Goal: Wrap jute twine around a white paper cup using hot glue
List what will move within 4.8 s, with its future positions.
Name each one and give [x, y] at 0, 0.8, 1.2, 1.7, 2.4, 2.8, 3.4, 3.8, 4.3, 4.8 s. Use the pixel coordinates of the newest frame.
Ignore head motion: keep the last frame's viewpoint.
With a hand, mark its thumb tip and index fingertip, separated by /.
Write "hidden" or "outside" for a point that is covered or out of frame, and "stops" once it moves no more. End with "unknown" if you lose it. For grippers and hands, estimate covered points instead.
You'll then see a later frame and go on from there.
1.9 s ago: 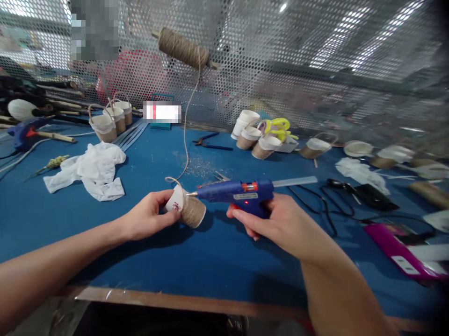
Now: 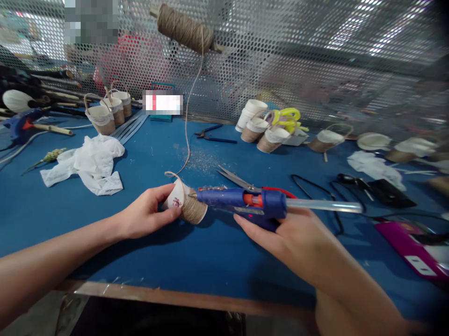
blue hot glue gun: [249, 203] [249, 202] [248, 207] [248, 199] [250, 203] [251, 203] [249, 198] [250, 208] [243, 218] [249, 197]
left hand: [183, 208]/[191, 201] [183, 209]/[190, 201] [183, 208]/[192, 199] [182, 209]/[190, 201] [181, 211]/[186, 206] [180, 213]/[186, 205] [181, 214]/[184, 208] [180, 213]/[186, 206] [182, 214]/[189, 202] [180, 212]/[182, 208]
right hand: [239, 214]/[237, 220] [238, 213]/[236, 216] [238, 218]/[237, 225] [238, 209]/[244, 218] [244, 211]/[239, 216] [244, 211]/[238, 216] [241, 209]/[244, 218] [245, 217]/[241, 226] [242, 223]/[235, 228] [239, 207]/[245, 217]

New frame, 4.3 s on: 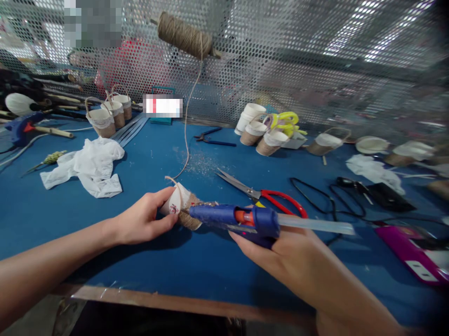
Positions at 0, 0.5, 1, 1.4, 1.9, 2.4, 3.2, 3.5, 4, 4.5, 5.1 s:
white paper cup wrapped in twine: [182, 204] [186, 208] [186, 209] [182, 206] [186, 208] [187, 208] [185, 207] [186, 208] [187, 212] [190, 215] [195, 217]
blue hot glue gun: [241, 221] [247, 201] [248, 203] [241, 217] [248, 205] [246, 201] [254, 162] [242, 165] [248, 171] stops
left hand: [180, 217]/[188, 205] [178, 215]/[181, 211] [177, 217]/[184, 197] [179, 218]/[186, 199] [178, 216]/[184, 200] [176, 215]/[184, 198] [177, 214]/[184, 198] [176, 215]/[185, 199] [175, 221]/[184, 207] [183, 219]/[190, 201] [181, 225]/[187, 210]
right hand: [240, 227]/[233, 231] [237, 210]/[243, 221] [240, 215]/[243, 224] [236, 225]/[236, 233] [241, 213]/[238, 218] [239, 211]/[251, 229] [251, 165]/[253, 175] [242, 166]/[247, 163] [169, 171]/[167, 189] [206, 179]/[207, 182] [206, 179]/[205, 186]

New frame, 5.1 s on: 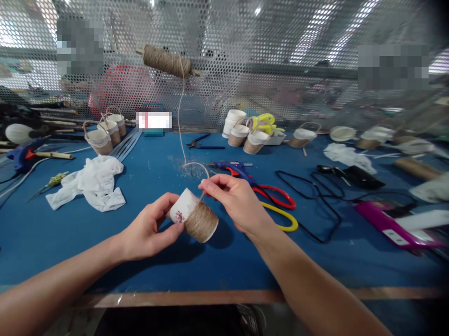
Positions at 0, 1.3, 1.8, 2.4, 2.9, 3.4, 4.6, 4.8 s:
white paper cup wrapped in twine: [194, 216] [185, 198] [180, 193] [179, 193] [183, 199] [186, 200] [183, 198] [181, 197]
blue hot glue gun: [236, 171] [236, 171] [236, 171] [236, 171] [234, 167] [235, 161] [226, 195] [225, 198]
jute twine strand: [182, 145] [180, 133] stops
left hand: [183, 224]/[187, 211] [175, 218]/[173, 206] [180, 205]/[180, 188] [180, 203]/[181, 190] [182, 208]/[185, 199] [185, 211]/[188, 203] [182, 204]/[182, 203] [182, 203]/[181, 200]
right hand: [200, 181]/[200, 188] [196, 204]/[188, 187] [187, 207]/[187, 181] [186, 209]/[184, 180] [235, 163]/[237, 161] [233, 173]/[233, 171] [221, 204]/[222, 210] [223, 207]/[222, 209]

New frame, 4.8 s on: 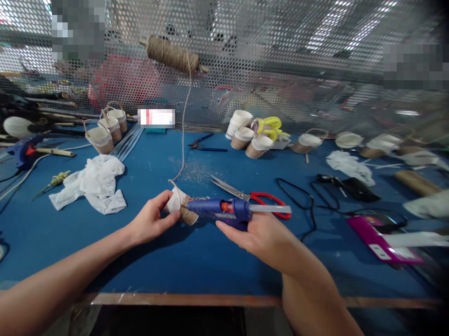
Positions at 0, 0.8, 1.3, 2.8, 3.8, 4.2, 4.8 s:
white paper cup wrapped in twine: [181, 205] [182, 206] [185, 208] [186, 210] [184, 209] [182, 207] [186, 213]
blue hot glue gun: [223, 210] [226, 213] [233, 207] [237, 204] [234, 210] [229, 215] [243, 204]
left hand: [181, 212]/[180, 207] [181, 214]/[181, 208] [181, 214]/[181, 209] [179, 217]/[179, 213] [179, 217]/[181, 211] [180, 216]/[181, 210] [179, 221]/[178, 216]
right hand: [221, 220]/[220, 222] [227, 221]/[221, 225] [228, 218]/[228, 226] [227, 215]/[231, 225] [226, 221]/[222, 225] [225, 225]/[226, 233] [230, 217]/[241, 228]

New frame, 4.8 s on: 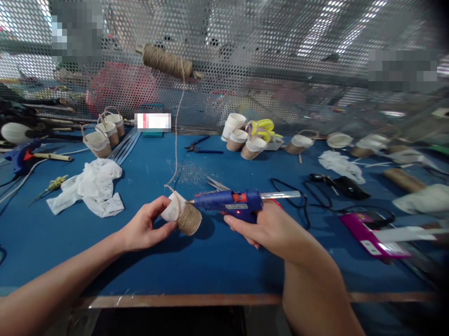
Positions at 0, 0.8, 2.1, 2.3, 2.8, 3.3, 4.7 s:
blue hot glue gun: [235, 203] [226, 211] [231, 183] [237, 166] [232, 177] stops
jute twine strand: [176, 138] [176, 138] [176, 138] [176, 138] [176, 138] [172, 150] [181, 144]
left hand: [175, 223]/[175, 218] [177, 219]/[177, 213] [174, 223]/[175, 217] [174, 222]/[175, 217] [175, 227]/[176, 223] [177, 224]/[175, 216] [176, 232]/[174, 224]
right hand: [224, 217]/[235, 227] [220, 223]/[219, 227] [222, 193]/[226, 198] [233, 170]/[235, 179] [194, 171]/[191, 185] [190, 189]/[191, 193] [183, 195]/[184, 203]

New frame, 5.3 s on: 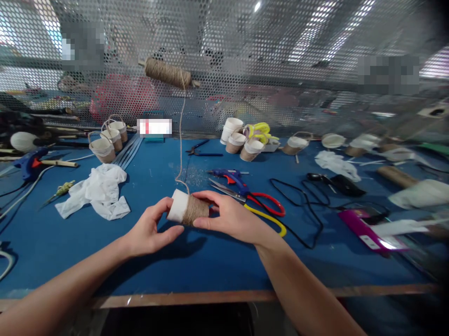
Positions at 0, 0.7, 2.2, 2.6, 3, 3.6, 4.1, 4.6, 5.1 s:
white paper cup wrapped in twine: [188, 209] [184, 208] [188, 207] [189, 207] [192, 201] [192, 201] [192, 201] [185, 207] [183, 211]
left hand: [182, 226]/[181, 217] [181, 215]/[182, 209] [165, 197]/[168, 203] [165, 196]/[165, 202] [170, 200]/[165, 203] [169, 197]/[167, 199] [169, 196]/[169, 200] [185, 219]/[182, 208] [181, 221]/[183, 212]
right hand: [193, 221]/[189, 197] [187, 224]/[185, 199] [193, 212]/[190, 199] [192, 214]/[191, 197] [195, 210]/[197, 190] [194, 210]/[195, 190] [195, 210]/[196, 190] [187, 222]/[188, 199] [229, 173]/[230, 170]

